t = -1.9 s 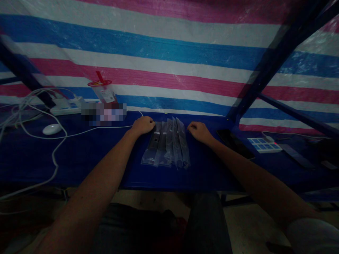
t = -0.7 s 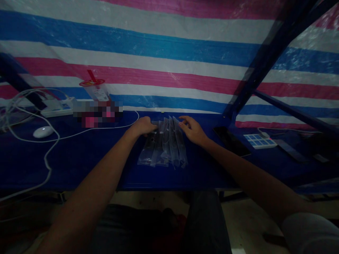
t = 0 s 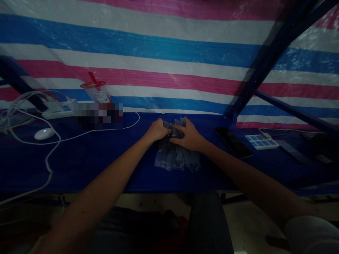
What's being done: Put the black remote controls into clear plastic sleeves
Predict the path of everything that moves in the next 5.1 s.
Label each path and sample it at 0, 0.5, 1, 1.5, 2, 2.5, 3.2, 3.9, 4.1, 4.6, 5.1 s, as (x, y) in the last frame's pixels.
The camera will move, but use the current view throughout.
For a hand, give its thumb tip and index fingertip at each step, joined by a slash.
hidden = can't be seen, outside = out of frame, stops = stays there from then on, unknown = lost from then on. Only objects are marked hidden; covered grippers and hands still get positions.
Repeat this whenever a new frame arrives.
black remote control: (165, 142) (152, 136) (171, 125) (184, 117) (175, 113) (170, 119) (170, 121) (150, 105) (170, 114) (174, 122) (178, 122)
clear plastic sleeve: (164, 146) (151, 140) (164, 134) (177, 122) (175, 111) (186, 108) (190, 115) (193, 117) (190, 118) (191, 120) (194, 121)
black remote control: (172, 145) (180, 146) stops
clear plastic sleeve: (172, 148) (181, 148) stops
black remote in clear sleeve: (180, 146) (188, 147) stops
black remote in clear sleeve: (188, 145) (196, 147) stops
black remote in clear sleeve: (193, 145) (201, 148) (210, 147) (210, 147) (210, 147) (210, 147) (210, 147) (210, 147) (210, 147) hidden hidden
left hand: (170, 131)/(165, 125) (159, 122)/(158, 119) (177, 125)/(182, 112) (174, 134)/(170, 125) (168, 130)/(164, 125) (164, 129)/(164, 124) (163, 130)/(163, 125) (148, 115)/(147, 113) (163, 122)/(162, 117) (174, 128)/(170, 120) (176, 129)/(173, 121)
right hand: (171, 141)/(172, 126) (177, 143)/(172, 137) (184, 115)/(184, 117) (199, 103)/(198, 111) (190, 92)/(186, 106) (211, 87)/(201, 97) (196, 109)/(197, 109) (195, 110)/(193, 112) (191, 113)/(188, 113) (186, 115)/(183, 117) (186, 116)/(182, 118)

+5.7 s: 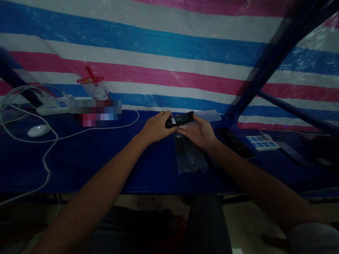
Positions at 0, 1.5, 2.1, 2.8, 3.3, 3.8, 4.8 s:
black remote control: (177, 120) (180, 122) (180, 120) (182, 121) (183, 120) (185, 120) (188, 120)
clear plastic sleeve: (196, 119) (200, 122) (200, 120) (201, 121) (204, 117) (205, 119) (206, 119)
black battery cover: hidden hidden hidden hidden (169, 124) (170, 121) (164, 117)
left hand: (177, 129)/(173, 120) (172, 125)/(168, 121) (171, 117)/(165, 116) (173, 122)/(167, 124) (172, 124)/(173, 122) (174, 127)/(175, 120) (166, 119)/(167, 118)
right hand: (192, 113)/(186, 115) (189, 117)/(191, 118) (192, 113)/(189, 115) (187, 117)/(189, 117) (188, 117)/(190, 115) (190, 116)/(193, 115) (193, 116)/(195, 117)

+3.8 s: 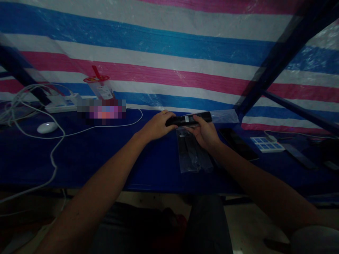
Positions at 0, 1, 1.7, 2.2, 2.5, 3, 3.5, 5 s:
black remote control: (189, 119) (191, 119) (192, 120) (189, 119) (189, 118) (190, 119) (190, 118) (152, 112)
left hand: (177, 127)/(178, 120) (170, 118)/(170, 117) (172, 120)/(172, 117) (177, 127)/(179, 120) (179, 129)/(180, 120) (175, 121)/(177, 118) (175, 121)/(176, 120) (140, 107)/(140, 107)
right hand: (194, 116)/(197, 115) (196, 116)/(198, 116) (197, 115)/(200, 116) (195, 115)/(197, 115) (194, 115)/(196, 114) (195, 115)/(196, 114) (195, 115)/(196, 113) (205, 112)/(203, 111)

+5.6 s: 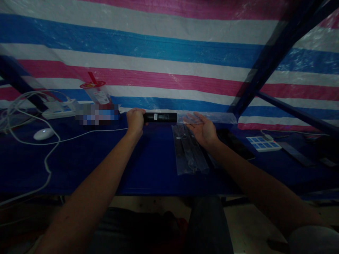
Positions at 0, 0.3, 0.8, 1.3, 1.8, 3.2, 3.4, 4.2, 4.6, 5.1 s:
black remote control: (157, 117) (157, 117) (159, 117) (161, 117) (166, 119) (177, 121) (177, 121) (182, 118) (188, 116) (174, 131)
clear plastic sleeve: (207, 119) (207, 118) (207, 118) (206, 119) (205, 118) (204, 124) (205, 122) (179, 117) (180, 116) (167, 137)
left hand: (144, 112)/(144, 111) (145, 111)/(145, 111) (147, 112)/(147, 112) (148, 112)/(148, 111) (155, 115)/(154, 114) (174, 119)/(172, 119) (173, 118)/(171, 119) (153, 114)/(150, 113) (157, 116)/(154, 112) (175, 126)/(174, 122)

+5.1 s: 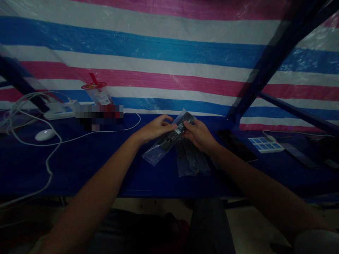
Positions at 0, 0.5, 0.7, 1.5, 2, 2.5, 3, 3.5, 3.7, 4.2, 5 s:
black remote control: (176, 133) (153, 143) (159, 145) (156, 146) stops
clear plastic sleeve: (169, 138) (151, 147) (158, 150) (154, 151) stops
black remote control: (180, 150) (180, 150) (180, 150) (181, 147) (177, 145) (170, 142) (185, 126) (188, 121) (186, 120) (176, 114) (175, 120)
clear plastic sleeve: (182, 153) (182, 153) (182, 153) (182, 152) (177, 151) (169, 147) (176, 133) (181, 124) (182, 121) (182, 106) (199, 111)
left hand: (177, 127)/(175, 123) (162, 135)/(164, 128) (166, 136)/(166, 131) (185, 141)/(182, 132) (184, 142)/(183, 132) (179, 138)/(174, 130) (179, 137)/(185, 123) (174, 133)/(171, 127) (175, 133)/(171, 129) (174, 129)/(169, 125) (170, 129)/(168, 122)
right hand: (182, 122)/(182, 120) (190, 121)/(189, 120) (189, 124)/(187, 124) (184, 135)/(180, 131) (184, 135)/(180, 132) (184, 135)/(181, 132) (194, 116)/(189, 122) (212, 104)/(199, 111) (210, 100)/(196, 107) (202, 79)/(188, 88) (194, 108)/(188, 109)

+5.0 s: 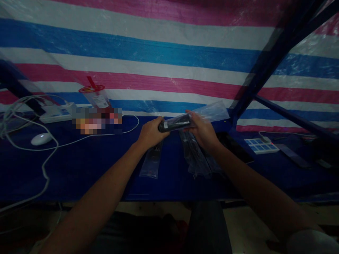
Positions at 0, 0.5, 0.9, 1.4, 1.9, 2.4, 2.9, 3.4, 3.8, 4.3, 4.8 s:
black remote control: (174, 124) (159, 112) (177, 124) (180, 126) (178, 128) (178, 128) (182, 126) (184, 126) stops
clear plastic sleeve: (197, 116) (206, 118) (202, 122) (200, 124) (199, 123) (198, 123) (201, 124) stops
black battery cover: hidden hidden hidden hidden hidden (165, 131) (169, 128) (161, 120) (160, 118) (162, 121) (163, 124)
left hand: (169, 132)/(167, 125) (163, 120)/(153, 117) (178, 132)/(169, 124) (175, 127)/(169, 125) (171, 128)/(167, 129) (170, 128)/(167, 128) (174, 133)/(173, 126) (167, 120)/(165, 120) (164, 117)/(163, 120) (168, 122)/(166, 123) (170, 129)/(168, 122)
right hand: (193, 112)/(186, 112) (212, 110)/(200, 115) (200, 114)/(187, 117) (190, 122)/(189, 122) (189, 122)/(189, 122) (189, 122)/(189, 122) (193, 121)/(193, 121) (195, 120)/(195, 121) stops

